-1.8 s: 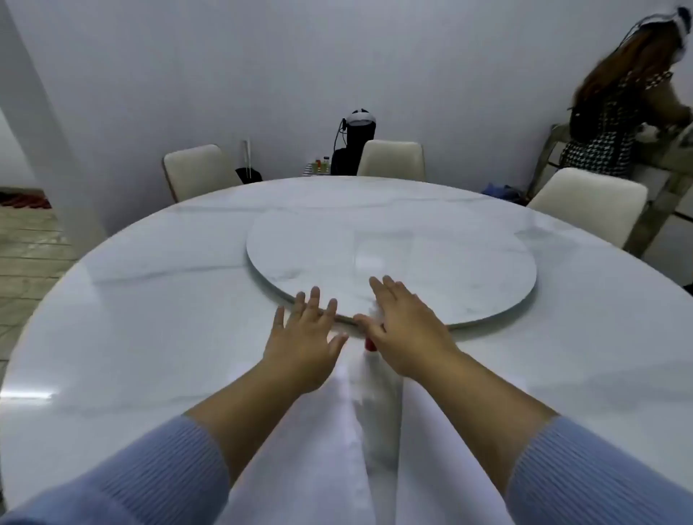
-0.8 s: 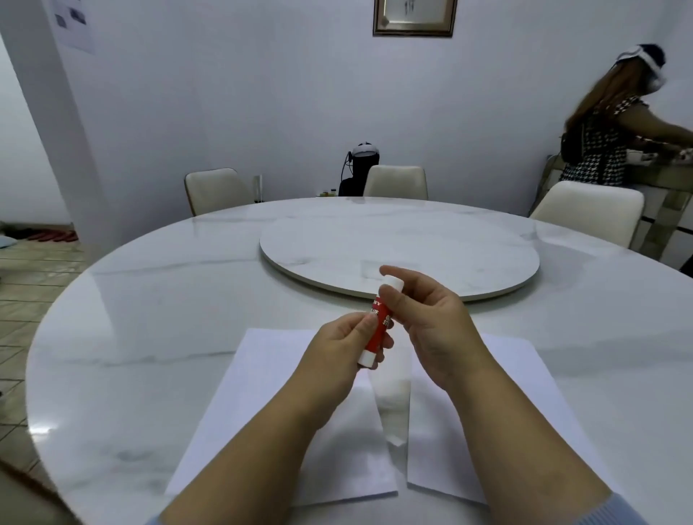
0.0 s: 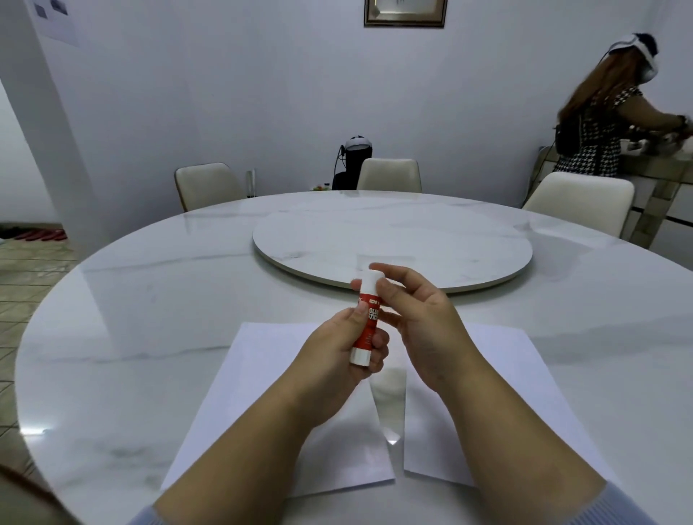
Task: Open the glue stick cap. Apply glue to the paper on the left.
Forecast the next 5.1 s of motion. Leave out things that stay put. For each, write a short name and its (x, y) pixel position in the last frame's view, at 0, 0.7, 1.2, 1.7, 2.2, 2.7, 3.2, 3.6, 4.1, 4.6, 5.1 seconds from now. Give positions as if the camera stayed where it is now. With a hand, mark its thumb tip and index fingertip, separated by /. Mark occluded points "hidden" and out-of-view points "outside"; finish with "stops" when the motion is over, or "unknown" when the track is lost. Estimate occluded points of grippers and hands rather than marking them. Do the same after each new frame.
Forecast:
red and white glue stick: (366, 324) (372, 323) (332, 305) (336, 295) (342, 296) (341, 293) (353, 300) (346, 296) (340, 292) (338, 293) (346, 297)
white glue stick cap: (372, 281) (446, 230) (388, 305) stops
left hand: (368, 300)/(390, 317) (368, 306)/(388, 317) (332, 295)/(340, 297) (328, 285)/(339, 285) (337, 286)/(352, 279) (333, 286)/(349, 272) (344, 290)/(364, 285) (335, 288)/(357, 277) (326, 286)/(347, 273) (332, 286)/(352, 277) (339, 291)/(358, 279)
right hand: (371, 278)/(366, 270) (432, 233)/(442, 216) (383, 312)/(389, 296) (349, 314)/(353, 314) (372, 293)/(355, 353) (358, 315)/(351, 351) (379, 300)/(369, 345) (345, 332)/(353, 360) (350, 335)/(366, 340) (364, 308)/(359, 362) (380, 302)/(360, 371)

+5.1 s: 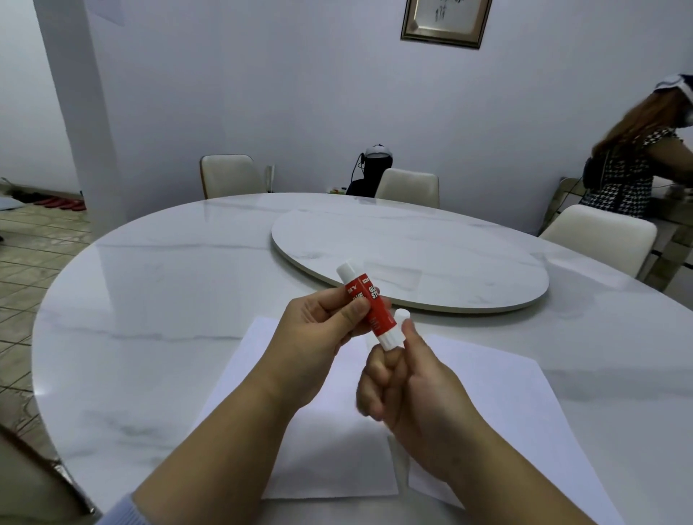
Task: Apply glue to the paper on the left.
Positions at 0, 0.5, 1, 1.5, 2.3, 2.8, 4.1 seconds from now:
red and white glue stick: (370, 304) (368, 303) (413, 296) (452, 336) (384, 338) (438, 433) (393, 353)
white paper sheet: (301, 401) (301, 401) (301, 401) (301, 401) (301, 401) (301, 401) (312, 426)
left hand: (366, 298)/(385, 288) (364, 298)/(382, 289) (361, 297)/(360, 279) (368, 393)/(354, 343) (343, 370)/(352, 336) (358, 383)/(352, 342) (359, 411)/(366, 357)
right hand: (403, 314)/(377, 381) (393, 324)/(372, 355) (426, 306)/(405, 312) (462, 318)/(457, 331) (380, 330)/(386, 335) (437, 408)/(440, 417) (390, 351)/(390, 345)

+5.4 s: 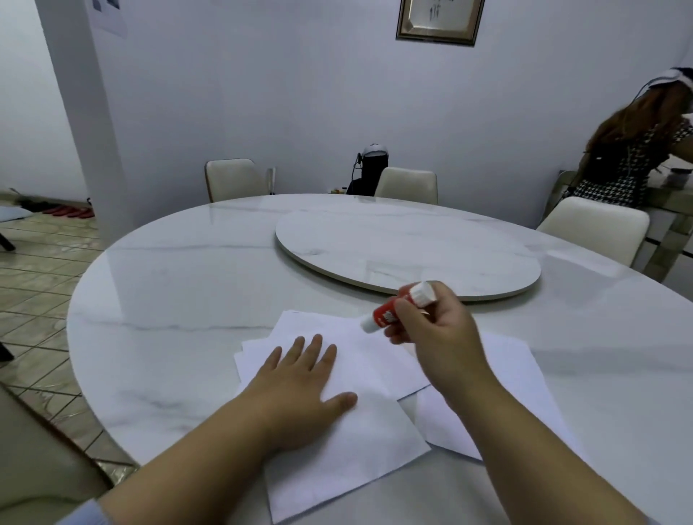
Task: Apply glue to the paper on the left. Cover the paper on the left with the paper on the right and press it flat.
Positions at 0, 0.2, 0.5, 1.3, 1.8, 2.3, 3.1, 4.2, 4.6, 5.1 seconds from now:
red and white glue stick: (396, 307) (361, 311) (355, 326) (416, 343) (423, 338) (373, 330) (488, 275) (421, 289) stops
white paper sheet: (325, 411) (321, 407) (319, 407) (287, 416) (284, 389) (284, 387) (286, 394) (316, 409) stops
white paper sheet: (493, 398) (493, 398) (493, 398) (493, 398) (493, 398) (493, 398) (493, 398) (517, 405) (527, 363) (337, 335)
left hand: (351, 390)/(335, 336) (339, 381)/(328, 332) (339, 379)/(328, 332) (306, 399)/(339, 349) (345, 373)/(350, 331) (350, 379)/(347, 336) (357, 392)/(356, 341) (373, 398)/(370, 345) (372, 352)/(376, 326) (293, 319)/(244, 239)
right hand: (400, 302)/(399, 301) (361, 309)/(360, 307) (355, 324)/(352, 321) (425, 328)/(417, 335) (433, 325)/(422, 331) (371, 327)/(371, 327) (489, 282)/(501, 270) (502, 381)/(507, 356) (545, 350)/(566, 316) (412, 316)/(421, 305)

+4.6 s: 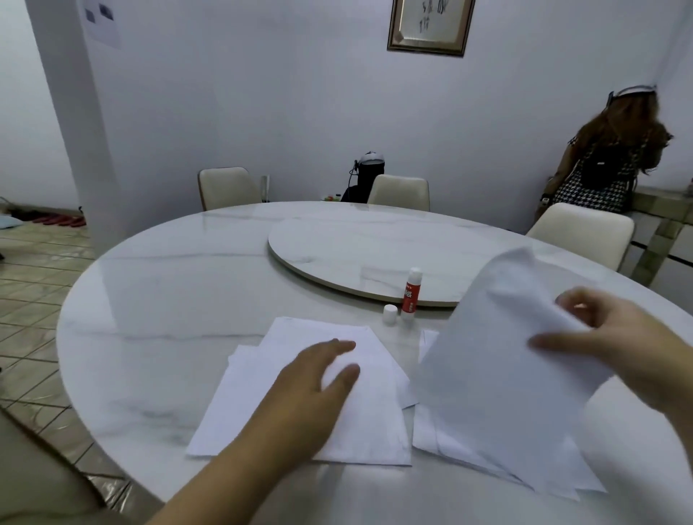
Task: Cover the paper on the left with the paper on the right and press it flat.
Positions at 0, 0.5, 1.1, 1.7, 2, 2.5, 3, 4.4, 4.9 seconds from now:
white paper sheet: (509, 368) (325, 338) (316, 384) (309, 389) (309, 390) (309, 392) (321, 394) (311, 401) (325, 406)
left hand: (360, 359)/(365, 334) (283, 328)/(234, 250) (254, 373)/(251, 371) (239, 388)/(245, 382) (234, 396)/(241, 385) (232, 401)/(240, 388) (270, 352)/(277, 318) (289, 380)/(243, 336) (248, 348)/(219, 326)
right hand: (529, 355)/(549, 321) (399, 323)/(408, 312) (379, 405)/(383, 392) (375, 414)/(385, 405) (376, 417)/(386, 407) (374, 418)/(385, 408) (362, 346)/(365, 322) (335, 381)/(363, 342) (356, 383)/(369, 324)

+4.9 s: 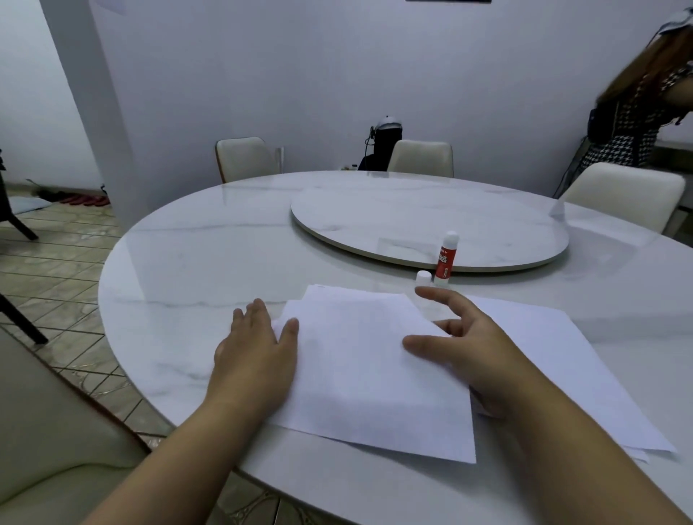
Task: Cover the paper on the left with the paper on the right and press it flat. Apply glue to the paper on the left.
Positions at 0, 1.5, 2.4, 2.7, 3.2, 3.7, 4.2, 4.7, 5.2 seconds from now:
red and white glue stick: (446, 261) (446, 261) (457, 266) (441, 291) (441, 327) (527, 301) (489, 293) (411, 295) (459, 383)
white paper sheet: (368, 368) (490, 256) (500, 259) stops
white paper sheet: hidden (364, 345) (343, 353) (339, 352) (340, 353) (353, 372) (355, 373) (351, 373) (348, 373)
left hand: (285, 313)/(253, 292) (356, 367)/(358, 316) (397, 319)/(400, 289) (401, 331)/(401, 301) (399, 331)/(402, 301) (374, 360)/(414, 332) (375, 326)/(379, 295) (383, 337)/(375, 300) (381, 336)/(375, 301)
right hand: (400, 346)/(411, 286) (470, 260)/(496, 248) (449, 269)/(454, 266) (434, 288)/(436, 288) (430, 324)/(440, 326) (525, 286)/(528, 292) (485, 284)/(482, 286) (407, 292)/(406, 294) (454, 384)/(443, 382)

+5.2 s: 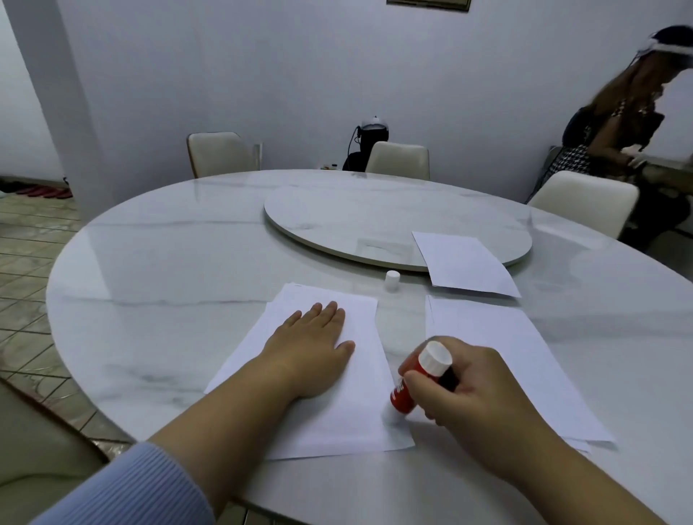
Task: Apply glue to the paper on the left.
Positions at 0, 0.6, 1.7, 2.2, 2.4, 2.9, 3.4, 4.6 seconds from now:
red and white glue stick: (416, 382) (508, 310) (404, 342) (501, 313) (478, 300) (373, 288) (396, 348) (409, 263)
white paper sheet: (314, 373) (302, 391) (298, 371) (316, 365) (318, 365) (325, 375) (320, 377) (307, 377)
left hand: (348, 336)/(343, 301) (361, 342)/(338, 298) (366, 351)/(357, 311) (351, 376)/(383, 348) (357, 362)/(335, 313) (355, 346)/(347, 306) (355, 346)/(347, 305) (352, 370)/(318, 314)
right hand: (411, 383)/(401, 382) (521, 292)/(505, 299) (401, 341)/(395, 342) (512, 296)/(493, 301) (485, 285)/(469, 291) (369, 288)/(366, 287) (391, 346)/(387, 350) (400, 273)/(408, 264)

